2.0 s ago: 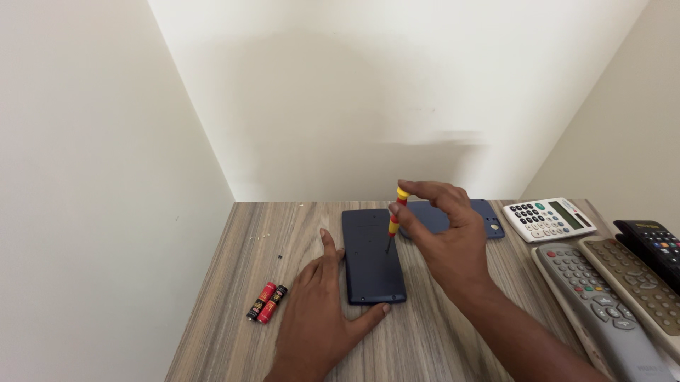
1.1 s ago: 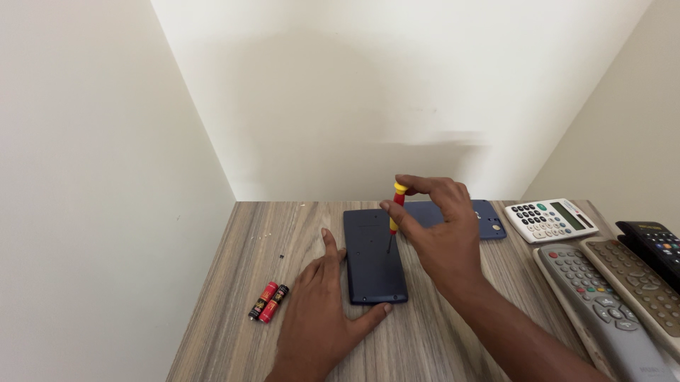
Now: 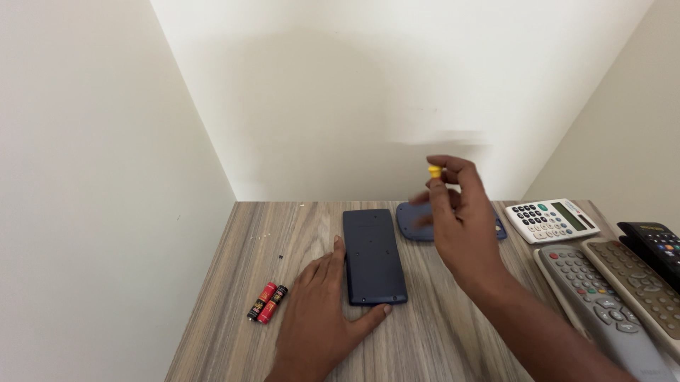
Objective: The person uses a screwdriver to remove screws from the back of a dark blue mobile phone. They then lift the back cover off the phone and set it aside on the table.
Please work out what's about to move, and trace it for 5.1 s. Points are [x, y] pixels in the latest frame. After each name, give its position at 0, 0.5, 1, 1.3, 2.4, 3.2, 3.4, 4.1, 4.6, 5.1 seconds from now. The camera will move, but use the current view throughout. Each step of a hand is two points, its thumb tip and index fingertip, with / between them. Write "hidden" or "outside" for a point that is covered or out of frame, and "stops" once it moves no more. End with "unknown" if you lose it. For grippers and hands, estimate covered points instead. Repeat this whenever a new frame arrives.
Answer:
red and yellow screwdriver: [436, 189] [418, 242] [410, 243] [400, 242] [419, 236] [295, 233] [292, 233] [414, 189] [470, 243] [432, 237]
left hand: [389, 311]/[332, 237] [390, 309]/[334, 237] [390, 310]/[335, 238] [389, 311]/[336, 238] [388, 309]/[336, 238] [389, 304]/[355, 257] [389, 306]/[358, 264] [391, 305]/[352, 253] [395, 311]/[361, 263] [408, 312]/[345, 240]
right hand: [430, 187]/[427, 165] [388, 253]/[397, 250] [387, 252]/[399, 248] [385, 248]/[396, 242] [392, 247]/[398, 235] [292, 258]/[284, 239] [288, 259]/[282, 236] [392, 163]/[377, 173] [493, 224]/[467, 237] [440, 238]/[463, 205]

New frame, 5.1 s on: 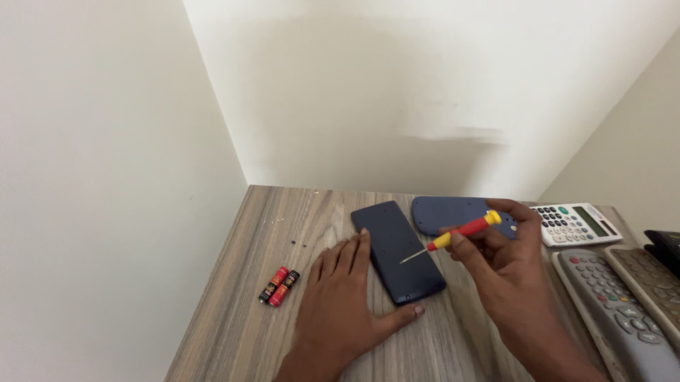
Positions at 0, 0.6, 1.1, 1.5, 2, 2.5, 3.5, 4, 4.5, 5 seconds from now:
red and yellow screwdriver: [450, 237] [433, 218] [435, 217] [418, 213] [411, 214] [393, 213] [380, 217] stops
dark blue phone: [397, 251] [394, 244] [393, 242] [390, 242] [388, 240] [391, 244] [394, 247] stops
left hand: [420, 311]/[358, 232] [406, 308]/[372, 240] [406, 303]/[365, 239] [404, 303]/[365, 239] [406, 302]/[365, 239] [403, 304]/[366, 237] [403, 304]/[365, 241] stops
right hand: [460, 238]/[486, 206] [448, 204]/[465, 184] [452, 204]/[472, 189] [429, 205]/[448, 184] [421, 208]/[438, 187] [387, 200]/[403, 188] [385, 201]/[383, 184] [383, 199]/[397, 191] [389, 205]/[385, 186] [371, 204]/[390, 188]

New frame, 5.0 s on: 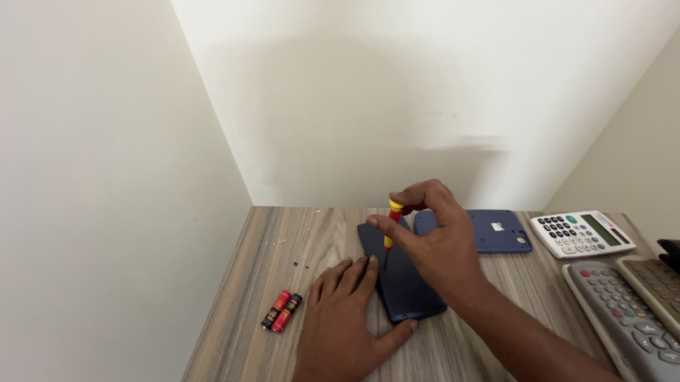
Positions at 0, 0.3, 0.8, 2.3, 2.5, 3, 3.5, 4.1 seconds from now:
right hand: [375, 223]/[394, 206] [379, 224]/[386, 208] [375, 231]/[386, 207] [387, 217]/[388, 197] [391, 221]/[387, 200] [379, 226]/[391, 205] [391, 223]/[387, 201] [382, 216]/[396, 205]

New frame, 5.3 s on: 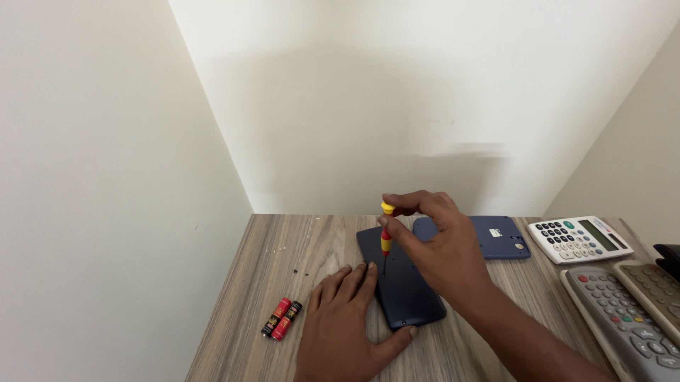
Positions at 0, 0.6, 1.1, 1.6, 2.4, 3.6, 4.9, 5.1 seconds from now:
red and yellow screwdriver: [386, 238] [388, 239] [389, 238] [389, 239] [388, 238] [416, 230] [399, 264] [398, 264]
right hand: [384, 224]/[387, 203] [381, 227]/[391, 206] [393, 223]/[392, 204] [382, 226]/[393, 206] [388, 225]/[391, 204] [388, 238]/[391, 227] [386, 273]/[392, 259] [387, 273]/[394, 261]

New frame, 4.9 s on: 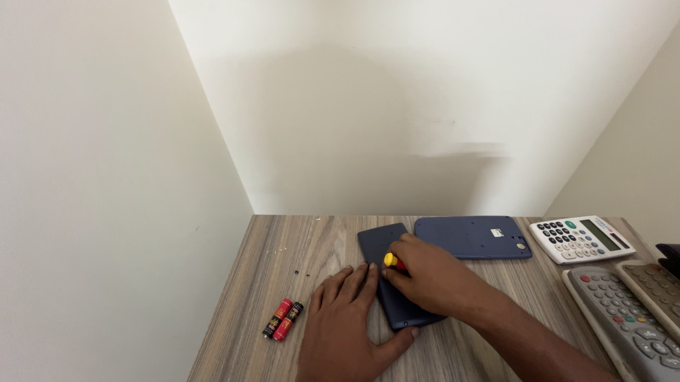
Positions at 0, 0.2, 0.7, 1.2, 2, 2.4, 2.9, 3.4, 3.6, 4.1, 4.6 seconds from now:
red and yellow screwdriver: [399, 264] [398, 264] [394, 273] [420, 262] [461, 281] [467, 296] [459, 270] [326, 243] [322, 245] [335, 235] [495, 266]
dark blue phone: [395, 283] [395, 282] [391, 281] [397, 275] [402, 276] [402, 285] [395, 288] [392, 307] [394, 309] [397, 301] [400, 283]
left hand: [413, 333]/[369, 267] [413, 332]/[369, 266] [414, 333]/[368, 266] [411, 332]/[369, 265] [405, 336]/[371, 273] [403, 350]/[370, 279] [398, 351]/[366, 281] [395, 357]/[363, 286] [398, 355]/[363, 287] [398, 351]/[365, 281] [403, 351]/[367, 280]
right hand: [387, 273]/[393, 260] [387, 274]/[394, 261] [388, 282]/[390, 265] [393, 270]/[399, 251] [436, 286]/[435, 278] [440, 302]/[440, 292] [418, 283]/[425, 268] [307, 264]/[308, 249] [303, 264]/[303, 251] [311, 245]/[315, 240] [474, 221]/[460, 242]

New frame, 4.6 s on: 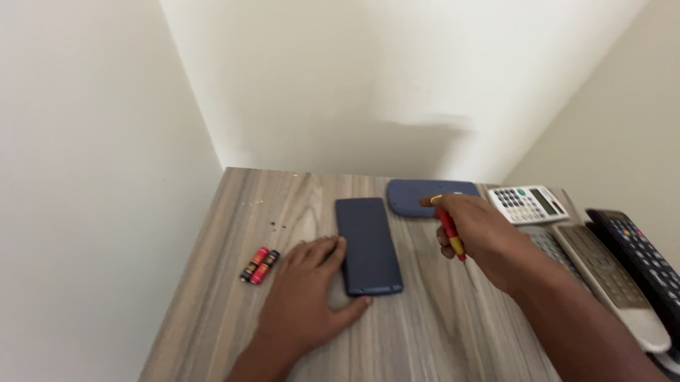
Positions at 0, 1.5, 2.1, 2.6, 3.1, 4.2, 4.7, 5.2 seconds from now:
red and yellow screwdriver: [453, 237] [304, 222] [288, 236] stops
dark blue phone: [368, 245] [360, 273] [366, 249] [361, 262] [362, 274] [396, 269] [397, 269] [402, 278]
left hand: [364, 304]/[338, 241] [354, 301]/[353, 255] [358, 304]/[350, 249] [378, 330]/[339, 244] [373, 337]/[326, 257] [361, 308]/[352, 215] [369, 311]/[345, 218] [381, 321]/[370, 249]
right hand: [440, 196]/[426, 215] [296, 193]/[311, 190] [372, 218]/[387, 211] [370, 277]/[390, 261] [398, 253]/[416, 243] [408, 305]/[422, 229] [413, 307]/[414, 235] [414, 322]/[418, 242]

